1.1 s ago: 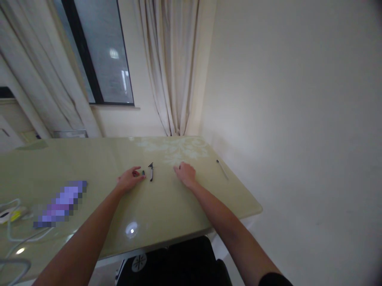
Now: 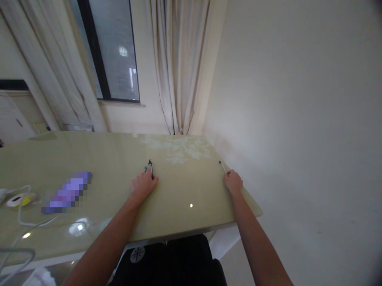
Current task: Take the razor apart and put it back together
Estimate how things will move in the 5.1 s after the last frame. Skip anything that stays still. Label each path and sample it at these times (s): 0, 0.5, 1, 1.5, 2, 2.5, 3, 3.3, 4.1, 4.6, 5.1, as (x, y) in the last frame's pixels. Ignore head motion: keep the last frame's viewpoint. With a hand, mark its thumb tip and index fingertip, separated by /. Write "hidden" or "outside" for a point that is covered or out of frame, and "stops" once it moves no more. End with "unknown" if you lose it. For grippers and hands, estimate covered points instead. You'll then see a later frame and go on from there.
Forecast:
black and silver razor handle: (152, 169) (154, 170) (154, 170) (154, 170) (154, 170) (154, 170) (154, 170) (153, 170) (179, 170) (178, 172) (177, 179)
green razor cartridge: (149, 161) (156, 162) (154, 162) (154, 162) (154, 162) (154, 162) (154, 162) (153, 162) (183, 158) (172, 167) (168, 175)
white toothbrush with dark bristles: (224, 168) (212, 165) (169, 164) stops
left hand: (155, 176)/(151, 176) (153, 176)/(149, 177) (148, 169)/(143, 167) (148, 169)/(145, 167) (149, 169)/(146, 168) (147, 168)/(145, 167) (148, 171)/(146, 177) (157, 173)/(149, 176) (178, 175)/(177, 176) (165, 171)/(166, 167) (172, 180)/(173, 171)
right hand: (227, 174)/(227, 174) (214, 171)/(214, 171) (171, 169)/(172, 168) (172, 171)/(172, 169) (170, 172)/(171, 169) (175, 175)/(176, 174) (182, 171)/(189, 176) (181, 172)/(188, 177) (182, 168)/(174, 171) (178, 171)/(173, 177) (176, 173)/(176, 186)

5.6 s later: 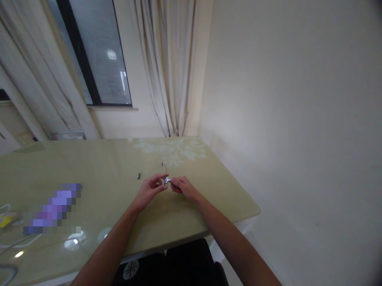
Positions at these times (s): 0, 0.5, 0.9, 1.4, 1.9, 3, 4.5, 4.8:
black and silver razor handle: (173, 184) (175, 172) (174, 175) (194, 163) (195, 163) (183, 170) (175, 191) (177, 185)
green razor cartridge: (139, 176) (139, 176) (139, 176) (139, 176) (139, 176) (152, 176) hidden (166, 178)
green razor cartridge: (164, 181) (167, 168) (168, 172) (187, 168) (189, 168) (187, 165) stops
left hand: (168, 185)/(168, 175) (169, 175)/(170, 167) (170, 181)/(170, 171) (186, 175)/(187, 168) (189, 175)/(190, 170) (152, 180)/(152, 175) (168, 182)/(171, 187) (167, 181)/(169, 181)
right hand: (172, 178)/(173, 190) (173, 168)/(174, 179) (174, 173)/(178, 184) (195, 155)/(191, 166) (196, 155)/(192, 166) (176, 168)/(176, 177) (169, 188)/(164, 184) (169, 184)/(166, 179)

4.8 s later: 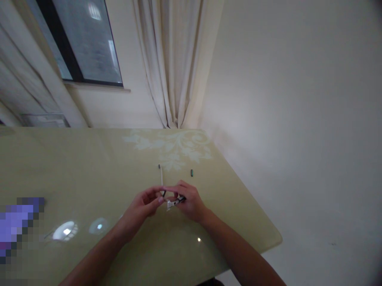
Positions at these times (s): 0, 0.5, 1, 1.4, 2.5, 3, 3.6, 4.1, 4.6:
black and silver razor handle: (177, 202) (181, 188) (175, 191) (166, 194) stops
left hand: (164, 196)/(167, 191) (167, 203)/(167, 186) (161, 198)/(160, 183) (161, 201)/(160, 185) (162, 203)/(162, 187) (162, 204)/(162, 188) stops
right hand: (167, 199)/(163, 191) (165, 196)/(165, 199) (175, 184)/(163, 198) (169, 194)/(160, 204) (167, 197)/(172, 212) (166, 198)/(172, 211) (165, 200)/(163, 209) stops

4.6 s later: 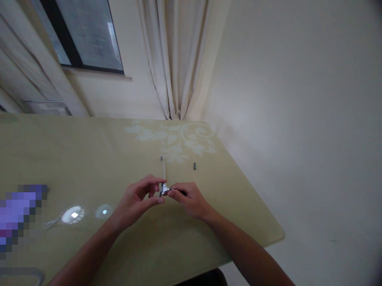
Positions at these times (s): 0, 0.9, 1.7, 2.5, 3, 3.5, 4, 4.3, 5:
black and silver razor handle: (171, 190) (205, 160) (204, 168) stops
green razor cartridge: (161, 190) (197, 155) (199, 157) stops
green razor cartridge: (195, 166) (195, 166) (195, 166) (192, 165) (191, 165) (174, 180) stops
white toothbrush with dark bristles: (164, 171) (164, 171) (169, 172) (201, 156) (212, 154) (185, 169) (185, 170) (188, 169) (189, 169)
left hand: (163, 198)/(165, 183) (162, 182)/(158, 187) (166, 182)/(162, 188) (192, 173)/(189, 177) (192, 169)/(191, 164) (172, 184)/(173, 177) (176, 185)/(176, 176) stops
right hand: (167, 192)/(167, 201) (201, 160)/(202, 163) (201, 162)/(201, 164) (195, 158)/(193, 169) (208, 154)/(206, 165) (178, 176)/(178, 180) (177, 178)/(179, 183) stops

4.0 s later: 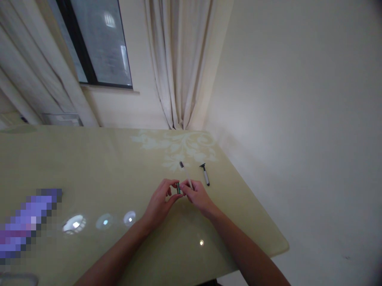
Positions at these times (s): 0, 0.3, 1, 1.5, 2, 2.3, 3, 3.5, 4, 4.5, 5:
green razor cartridge: (178, 188) (179, 187) (178, 189) (183, 194) (184, 197) (182, 194) (169, 183) stops
white toothbrush with dark bristles: (187, 177) (189, 176) (191, 177) (189, 178) (187, 181) (188, 180) (181, 184) (182, 182) (181, 183) (179, 185) (184, 182)
left hand: (178, 193)/(179, 183) (180, 192)/(178, 181) (178, 194)/(178, 182) (179, 196)/(179, 196) (182, 200)/(184, 188) (181, 199)/(182, 186) (172, 186)/(168, 176) (169, 184)/(166, 174) (170, 185)/(167, 175) stops
right hand: (179, 185)/(181, 191) (180, 184)/(182, 191) (180, 187)/(182, 193) (182, 190)/(185, 193) (179, 193)/(181, 196) (177, 192)/(182, 196) (182, 186)/(178, 192) stops

